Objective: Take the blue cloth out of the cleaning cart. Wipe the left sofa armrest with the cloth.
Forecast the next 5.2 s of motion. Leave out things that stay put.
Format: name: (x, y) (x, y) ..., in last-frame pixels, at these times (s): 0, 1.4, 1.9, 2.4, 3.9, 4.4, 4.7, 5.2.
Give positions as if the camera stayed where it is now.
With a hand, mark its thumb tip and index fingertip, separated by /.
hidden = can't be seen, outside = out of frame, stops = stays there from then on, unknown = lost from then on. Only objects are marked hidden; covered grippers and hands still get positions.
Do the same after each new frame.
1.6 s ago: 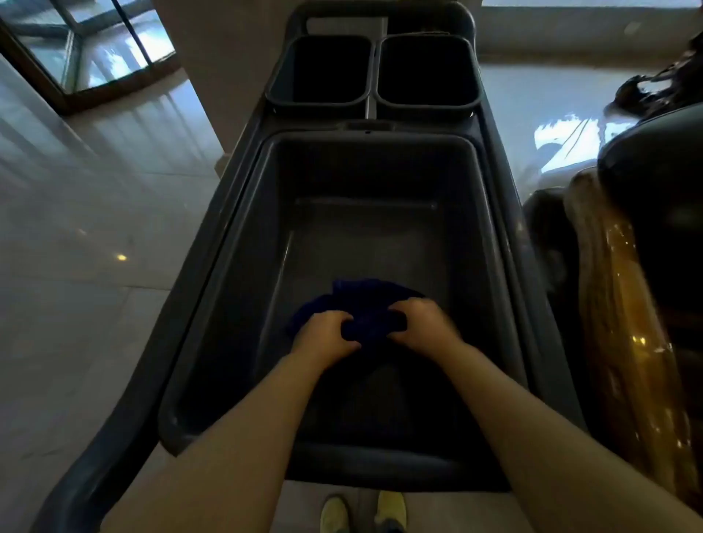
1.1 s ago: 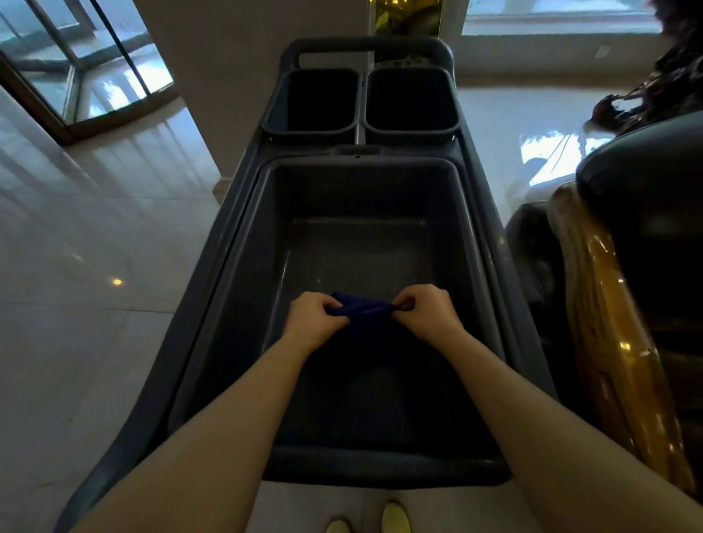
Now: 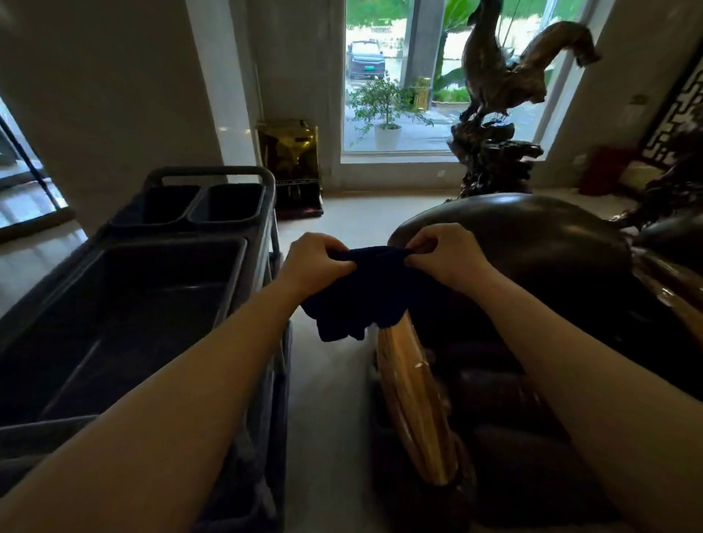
blue cloth: (368, 288) (422, 392) (423, 387) (410, 366) (393, 306) (397, 317) (398, 319) (406, 322)
left hand: (350, 264)/(352, 259) (409, 379)/(409, 375) (417, 381)/(407, 360) (407, 359)/(391, 344) (391, 297)/(384, 285) (391, 320)/(388, 304) (388, 316)/(388, 309) (390, 316)/(393, 315)
right hand: (406, 259)/(403, 252) (434, 377)/(435, 372) (427, 380)/(437, 361) (414, 355)/(425, 340) (395, 295)/(397, 285) (406, 313)/(403, 302) (408, 312)/(404, 306) (415, 313)/(413, 311)

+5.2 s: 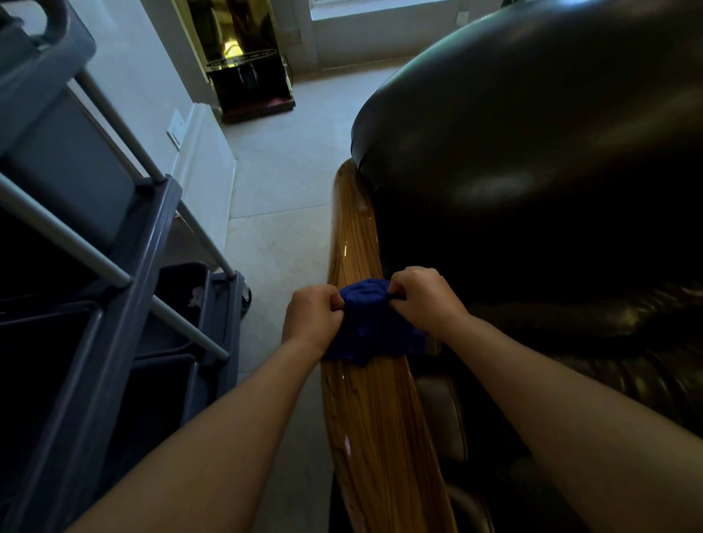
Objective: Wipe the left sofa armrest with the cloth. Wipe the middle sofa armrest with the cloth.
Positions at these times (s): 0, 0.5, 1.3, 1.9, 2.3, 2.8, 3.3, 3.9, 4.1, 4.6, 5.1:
blue cloth: (370, 321) (430, 281) hidden hidden hidden hidden outside outside outside outside outside
left hand: (335, 309)/(342, 306) (373, 259)/(387, 251) unknown
right hand: (391, 299)/(385, 293) (485, 249)/(485, 236) unknown

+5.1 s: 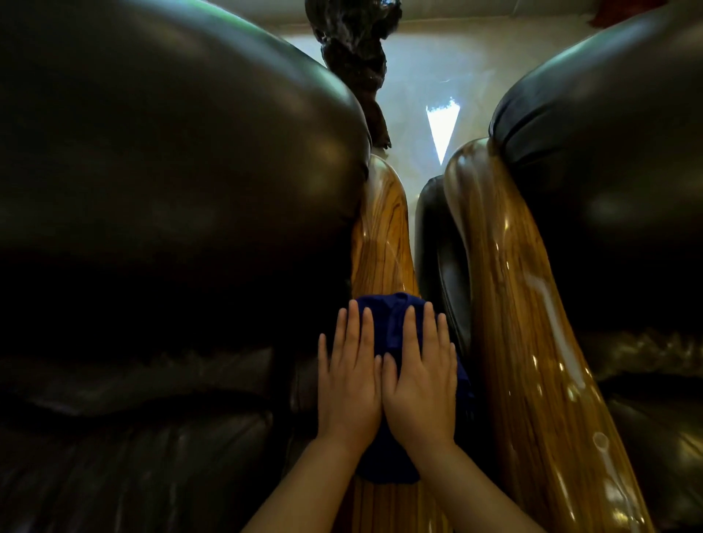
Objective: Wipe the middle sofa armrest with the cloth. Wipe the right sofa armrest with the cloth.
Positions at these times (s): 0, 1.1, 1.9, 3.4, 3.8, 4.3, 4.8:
blue cloth: (390, 379) (396, 407) (401, 471) hidden hidden hidden outside
left hand: (378, 348)/(360, 305) (392, 392)/(376, 344) (379, 466)/(376, 413) unknown
right hand: (385, 346)/(410, 302) (404, 381)/(416, 338) (425, 480)/(431, 428) unknown

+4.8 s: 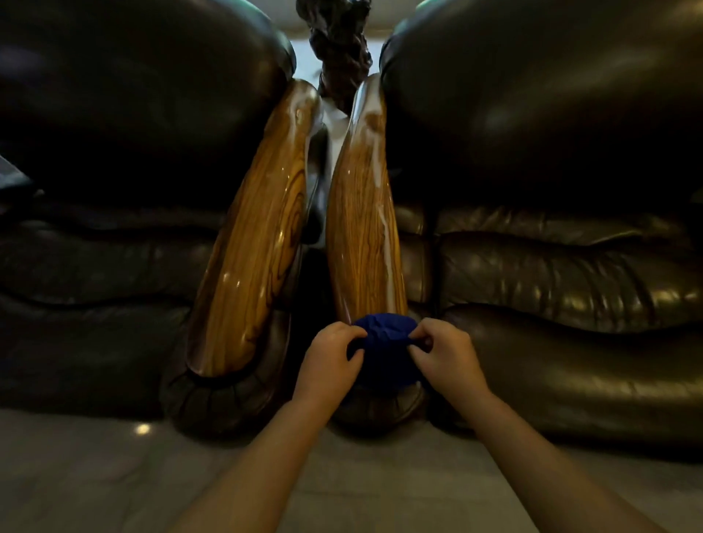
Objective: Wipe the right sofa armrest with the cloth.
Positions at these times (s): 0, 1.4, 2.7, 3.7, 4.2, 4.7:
blue cloth: (387, 349) (371, 275) (364, 149) (363, 159) (365, 175) (367, 141)
left hand: (360, 347)/(366, 327) (365, 259)/(357, 233) (361, 130)/(356, 113) (361, 143)/(361, 130) (365, 168)/(362, 147) (365, 122)/(363, 108)
right hand: (407, 349)/(404, 342) (384, 248)/(403, 224) (374, 127)/(393, 106) (368, 149)/(377, 130) (369, 166)/(382, 142) (373, 125)/(383, 108)

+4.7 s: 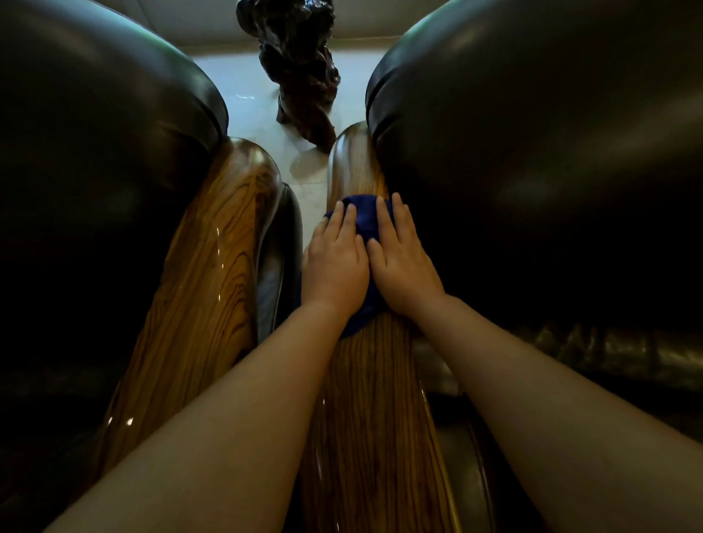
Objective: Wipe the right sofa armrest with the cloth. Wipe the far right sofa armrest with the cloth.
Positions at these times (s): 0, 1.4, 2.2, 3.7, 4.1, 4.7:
blue cloth: (360, 262) hidden hidden outside outside outside

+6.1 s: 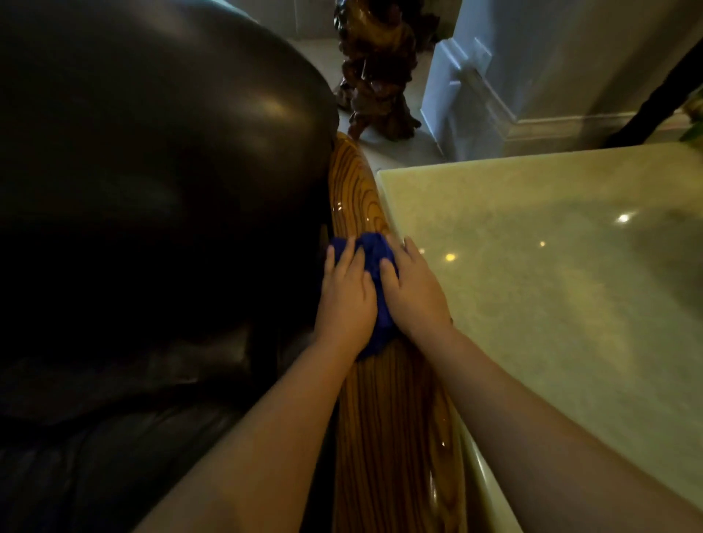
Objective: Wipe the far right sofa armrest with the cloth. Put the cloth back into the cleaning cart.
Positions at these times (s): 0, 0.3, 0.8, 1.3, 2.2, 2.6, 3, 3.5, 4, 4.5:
blue cloth: (373, 291) (380, 373) (383, 373) (410, 367) hidden hidden hidden hidden hidden hidden
left hand: (364, 274)/(361, 244) (365, 355)/(354, 305) (365, 364)/(370, 335) (362, 345)/(365, 318) unknown
right hand: (384, 264)/(388, 237) (399, 336)/(412, 286) (411, 353)/(406, 327) (453, 320)/(442, 305) unknown

